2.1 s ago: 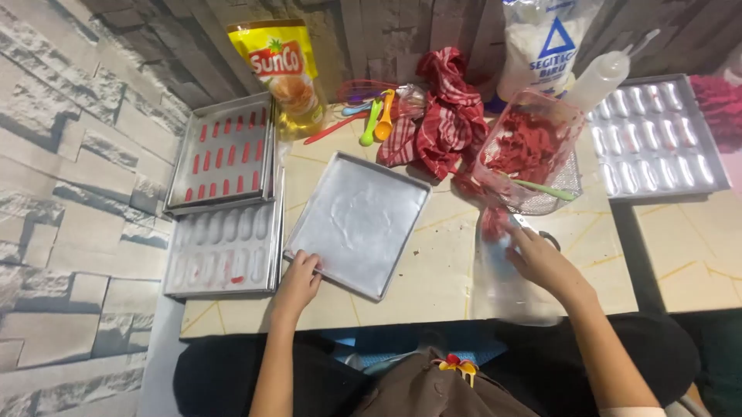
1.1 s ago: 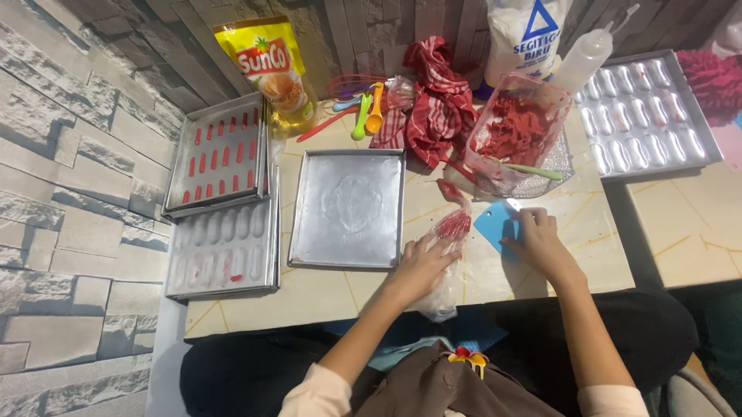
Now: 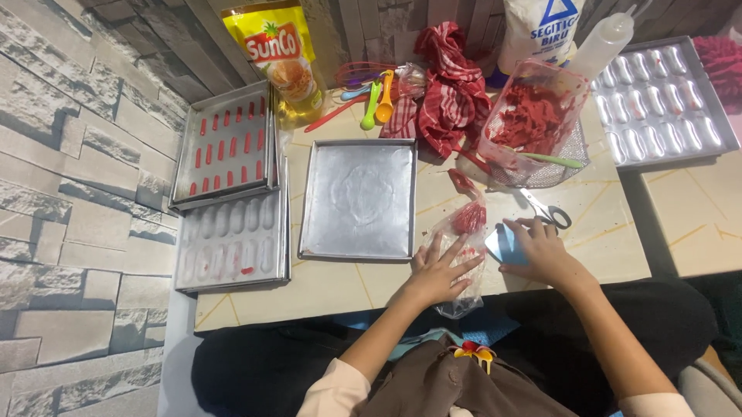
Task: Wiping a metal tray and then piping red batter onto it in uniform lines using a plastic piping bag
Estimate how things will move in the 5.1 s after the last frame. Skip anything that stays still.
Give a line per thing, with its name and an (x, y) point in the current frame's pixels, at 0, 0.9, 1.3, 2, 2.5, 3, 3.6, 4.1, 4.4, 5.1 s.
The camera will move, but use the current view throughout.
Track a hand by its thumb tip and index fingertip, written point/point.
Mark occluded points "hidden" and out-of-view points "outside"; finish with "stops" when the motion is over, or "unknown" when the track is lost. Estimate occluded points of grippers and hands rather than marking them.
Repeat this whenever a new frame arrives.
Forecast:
clear piping bag with red batter: (458, 243) (457, 252) (463, 248) (466, 253) (472, 258) (470, 241) (470, 240) (467, 248) (467, 248) (459, 230)
blue plastic scraper: (508, 244) (460, 233) (454, 249) (461, 227) (498, 232) (488, 230) (464, 245) (455, 244) (460, 225) (445, 229)
left hand: (467, 280)/(480, 259) (461, 288)/(461, 273) (456, 300)/(443, 295) (467, 310)/(460, 296) (451, 306)/(464, 264) (448, 260)/(463, 249) (458, 266)/(459, 272) (459, 278)/(457, 290) (459, 287)/(463, 277) (450, 254)/(445, 261)
right hand: (502, 269)/(507, 222) (480, 231)/(465, 215) (471, 248)/(458, 240) (489, 217)/(479, 212) (498, 230)/(502, 212) (504, 233)/(501, 219) (481, 252)/(458, 247) (477, 248)/(456, 243) (483, 241)/(466, 215) (465, 229)/(453, 229)

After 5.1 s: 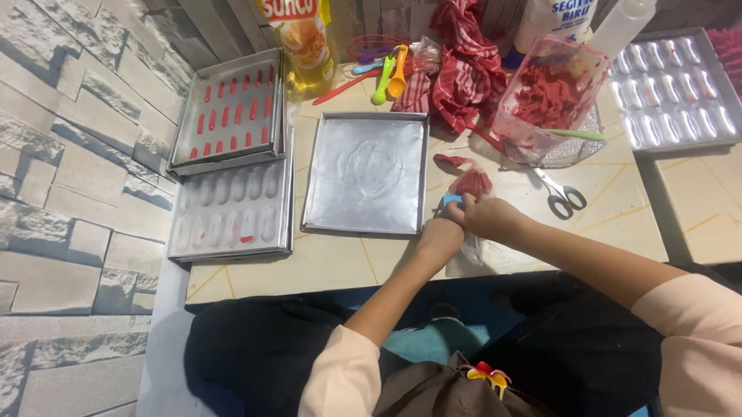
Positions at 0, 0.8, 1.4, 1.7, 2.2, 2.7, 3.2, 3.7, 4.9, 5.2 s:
clear piping bag with red batter: (466, 208) (470, 224) (456, 219) (455, 221) (461, 217) (460, 215) (457, 226) (456, 211) (464, 209) (463, 211)
blue plastic scraper: (453, 203) (499, 184) (478, 158) (479, 161) (476, 170) (463, 174) (455, 186) (448, 187) (466, 189) (472, 165)
left hand: (455, 232)/(449, 239) (436, 259)/(445, 234) (474, 242)/(476, 213) (477, 243)/(472, 231) (467, 246)/(459, 236) (473, 243)/(461, 237) (466, 252)/(458, 246) (478, 243)/(475, 227) (473, 262)/(468, 252) (469, 268)/(469, 253)
right hand: (473, 205)/(461, 205) (504, 190)/(508, 173) (500, 164)/(491, 155) (498, 164)/(492, 155) (490, 170)/(493, 164) (470, 175)/(473, 162) (481, 194)/(470, 181) (459, 202)/(445, 185) (481, 197)/(461, 189) (485, 178)/(483, 150)

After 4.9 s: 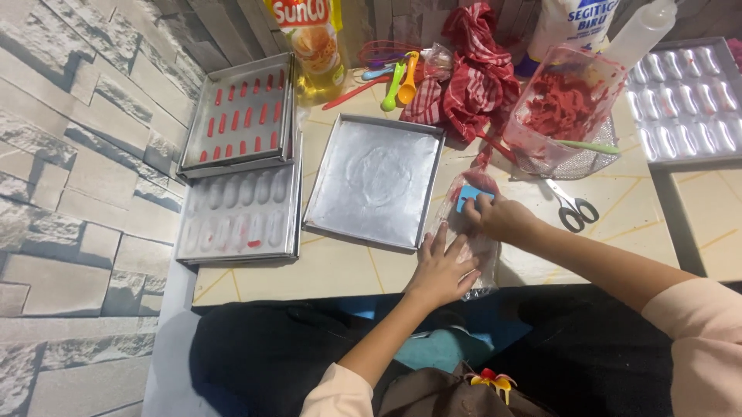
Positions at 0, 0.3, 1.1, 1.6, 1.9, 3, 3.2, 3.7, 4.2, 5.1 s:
clear piping bag with red batter: (471, 220) (470, 222) (463, 236) (465, 229) (467, 221) (464, 228) (460, 234) (455, 230) (462, 238) (461, 243)
blue plastic scraper: (473, 199) (480, 176) (474, 199) (468, 200) (464, 184) (485, 212) (489, 219) (473, 202) (460, 208) (461, 206)
left hand: (479, 275)/(474, 264) (474, 280)/(475, 265) (475, 270)/(465, 250) (471, 279)/(462, 267) (476, 276)/(468, 266) (488, 287)/(488, 267) (491, 274)/(491, 256) (482, 275)/(479, 261) (495, 283)/(502, 260) (463, 281)/(456, 263)
right hand: (487, 207)/(468, 199) (492, 189)/(491, 161) (501, 212)/(487, 195) (472, 217)/(463, 200) (474, 197)/(462, 183) (520, 228)/(490, 210) (522, 233)/(494, 214) (485, 213)/(473, 199) (481, 221)/(462, 205) (475, 218)/(463, 204)

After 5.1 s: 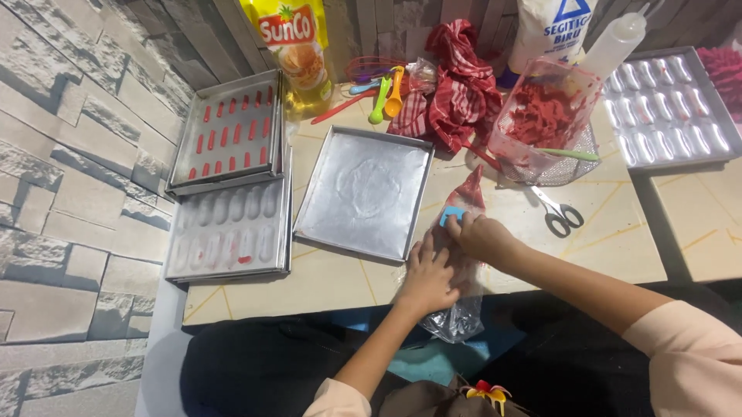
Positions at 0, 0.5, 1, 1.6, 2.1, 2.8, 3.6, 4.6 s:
clear piping bag with red batter: (453, 253) (458, 249) (458, 246) (462, 242) (464, 236) (465, 232) (476, 244) (469, 226)
blue plastic scraper: (452, 217) (454, 200) (462, 175) (467, 200) (459, 225) (447, 220) (529, 235) (498, 244)
left hand: (457, 291)/(449, 273) (462, 292)/(466, 269) (463, 289)/(458, 274) (469, 286)/(467, 268) (461, 286)/(451, 278) (478, 280)/(470, 269) (461, 260)/(463, 232) (470, 261)/(463, 221)
right hand: (466, 227)/(453, 214) (457, 215)/(453, 200) (495, 162)/(487, 171) (477, 212)/(464, 200) (483, 228)/(472, 224) (464, 229)/(456, 221) (542, 240)/(546, 233) (515, 249)/(515, 239)

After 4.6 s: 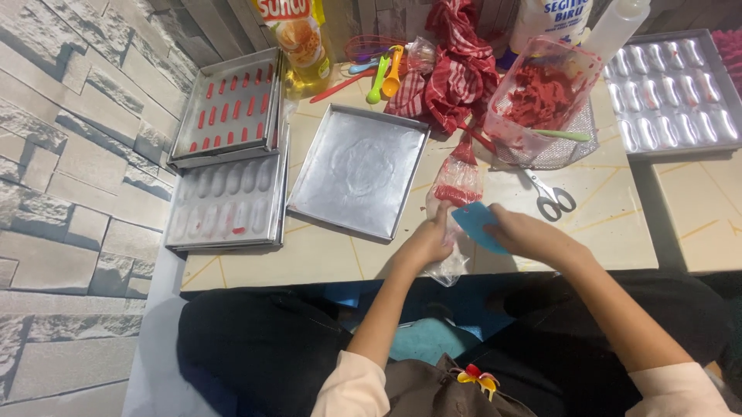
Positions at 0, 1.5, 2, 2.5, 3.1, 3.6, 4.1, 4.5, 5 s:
clear piping bag with red batter: (452, 208) (432, 202) (446, 209) (438, 207) (435, 198) (439, 210) (450, 215) (448, 209) (439, 211)
blue plastic scraper: (479, 226) (438, 214) (450, 198) (436, 204) (426, 198) (438, 167) (481, 197) (467, 191) (443, 213)
left hand: (452, 243)/(447, 204) (429, 245)/(431, 247) (441, 248)/(437, 238) (427, 242)/(416, 226) (428, 240)/(427, 245) (427, 251)/(425, 246) (447, 231)/(450, 240) (461, 231)/(459, 234) (455, 244)/(455, 247)
right hand: (495, 231)/(495, 222) (454, 225)/(439, 210) (475, 214)/(460, 196) (451, 206)/(450, 201) (438, 205)/(431, 200) (466, 164)/(468, 168) (488, 204)/(494, 193) (491, 203)/(491, 198) (460, 233)/(451, 216)

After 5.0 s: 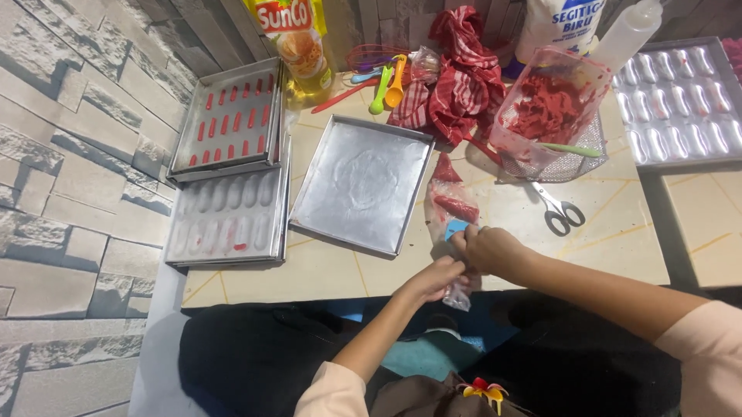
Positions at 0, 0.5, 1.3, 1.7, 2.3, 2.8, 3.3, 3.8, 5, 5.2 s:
clear piping bag with red batter: (452, 229) (450, 231) (441, 222) (447, 222) (447, 224) (456, 223) (450, 217) (450, 218) (434, 218) (430, 216)
blue plastic scraper: (457, 231) (457, 228) (453, 212) (438, 220) (435, 208) (461, 192) (455, 213) (450, 190) (447, 210) (441, 206)
left hand: (470, 264)/(469, 266) (473, 270)/(476, 274) (448, 266)/(442, 264) (458, 262)/(459, 263) (457, 273)/(461, 268) (460, 272)/(457, 274) (464, 266)/(462, 269) (449, 264)/(457, 264) (446, 231)/(442, 227) (444, 232)/(450, 236)
right hand: (474, 252)/(465, 235) (468, 240)/(460, 229) (474, 219)/(463, 209) (447, 232)/(436, 221) (448, 220)/(434, 208) (473, 199)/(464, 187) (468, 223)/(455, 214) (475, 205)/(466, 199) (479, 222)/(453, 207) (459, 216)/(445, 206)

